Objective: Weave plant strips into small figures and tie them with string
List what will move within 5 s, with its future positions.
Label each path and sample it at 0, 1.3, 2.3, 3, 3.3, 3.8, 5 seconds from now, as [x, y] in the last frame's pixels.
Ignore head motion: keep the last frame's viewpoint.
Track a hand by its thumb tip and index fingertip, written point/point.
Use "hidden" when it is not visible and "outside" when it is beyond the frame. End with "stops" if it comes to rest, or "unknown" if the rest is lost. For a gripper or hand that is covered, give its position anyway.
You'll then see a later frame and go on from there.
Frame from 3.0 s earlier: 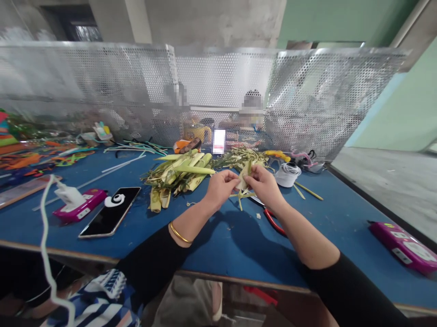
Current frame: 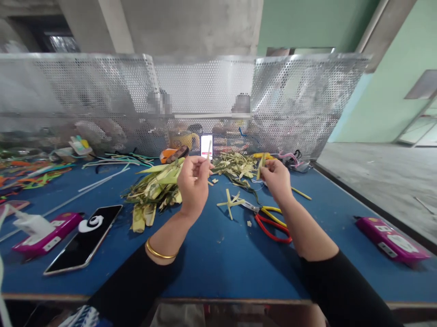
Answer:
pale green husk piece: hidden [240, 181] [238, 181] [225, 174] [220, 175] [222, 175] [230, 173]
left hand: [208, 159]/[209, 162] [232, 189]/[235, 190] [231, 189]/[235, 189] [223, 174]/[223, 180] [230, 181]/[229, 185] [224, 177]/[225, 183] [229, 183]/[232, 181]

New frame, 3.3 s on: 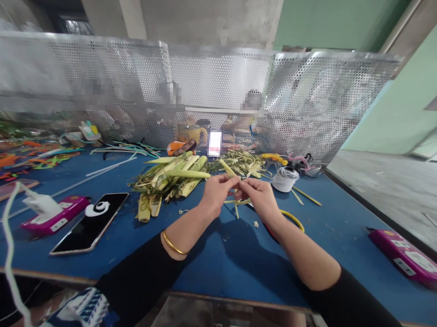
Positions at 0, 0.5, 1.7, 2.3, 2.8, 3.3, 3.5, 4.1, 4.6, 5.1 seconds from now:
pale green husk piece: [231, 172] [233, 172] [241, 171] [242, 169] [237, 170] [244, 172] [244, 172] [238, 175] [237, 176] [240, 175]
right hand: [238, 182]/[236, 189] [244, 180]/[239, 183] [242, 181]/[241, 185] [242, 180]/[244, 185] [239, 182]/[241, 181] [240, 183]/[247, 176] [242, 184]/[249, 175] [240, 184]/[242, 183] [241, 185]/[233, 185] [243, 182]/[242, 187]

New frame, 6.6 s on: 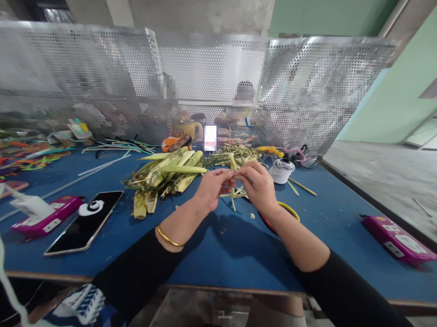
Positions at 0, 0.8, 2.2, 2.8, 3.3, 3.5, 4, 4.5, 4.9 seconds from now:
right hand: [238, 174]/[234, 178] [238, 173]/[236, 175] [239, 173]/[236, 176] [240, 172]/[244, 175] [239, 173]/[238, 176] [239, 173]/[241, 173] [238, 173]/[237, 174] [237, 174]/[234, 176] [239, 173]/[235, 178]

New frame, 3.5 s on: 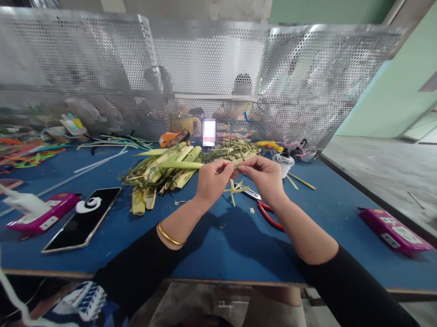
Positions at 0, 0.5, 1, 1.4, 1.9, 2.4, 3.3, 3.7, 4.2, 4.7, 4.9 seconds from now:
pale green husk piece: [237, 163] [236, 167] [235, 168] [235, 169] [239, 166] [238, 167] [269, 158] [249, 169] [239, 179] [246, 173] [242, 177]
cross-shaped woven strip figure: [232, 190] [232, 190] [232, 190] [232, 190] [232, 190] [232, 190] [235, 191] [232, 179] [235, 181] stops
left hand: [235, 165]/[238, 170] [234, 164]/[233, 173] [234, 165]/[233, 171] [234, 166]/[234, 171] [236, 166]/[237, 170] [237, 168]/[239, 170] [238, 192]/[236, 190] [236, 182]/[234, 182] [239, 184]/[236, 180] [236, 177]/[239, 180] [239, 179]/[241, 187]
right hand: [239, 168]/[241, 168] [238, 168]/[237, 169] [237, 169]/[233, 171] [238, 168]/[234, 173] [241, 166]/[237, 165] [240, 171]/[237, 169] [269, 158]/[269, 159] [252, 170]/[251, 173] [242, 179]/[239, 183] [248, 174]/[248, 176] [244, 179]/[244, 180]

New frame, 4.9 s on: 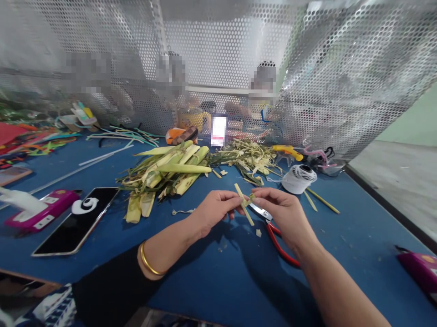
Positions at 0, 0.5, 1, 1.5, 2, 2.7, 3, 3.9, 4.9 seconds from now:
cross-shaped woven strip figure: [244, 203] [246, 194] [241, 198] [245, 200] [248, 203] [242, 197] [240, 196] [233, 187] [231, 184]
spool of white string: [298, 179] [298, 179] [298, 179] [298, 179] [298, 179] [298, 179] [298, 179] [280, 178] [267, 188]
left hand: [247, 197]/[249, 206] [241, 192]/[243, 190] [242, 195]/[243, 193] [248, 199]/[250, 196] [253, 206]/[252, 200] [242, 197]/[241, 195] [239, 195]/[238, 193] [230, 184]/[233, 186] [229, 181]/[228, 184]
right hand: [253, 198]/[253, 198] [255, 194]/[255, 194] [257, 195]/[252, 198] [253, 198]/[247, 202] [250, 201]/[251, 205] [277, 185]/[272, 184] [277, 192]/[271, 191] [247, 211]/[242, 217] [268, 200]/[266, 179]

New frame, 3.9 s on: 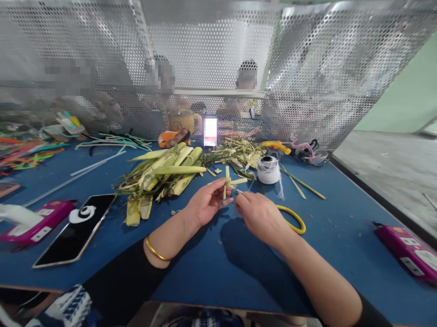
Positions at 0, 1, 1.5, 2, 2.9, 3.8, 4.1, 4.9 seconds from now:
cross-shaped woven strip figure: [227, 183] [226, 179] [220, 176] stops
spool of white string: [268, 170] [258, 181] [272, 184] [293, 188] stops
left hand: [225, 181]/[227, 182] [223, 178]/[222, 180] [217, 174]/[217, 177] stops
right hand: [242, 204]/[238, 210] [261, 193]/[258, 173] unknown

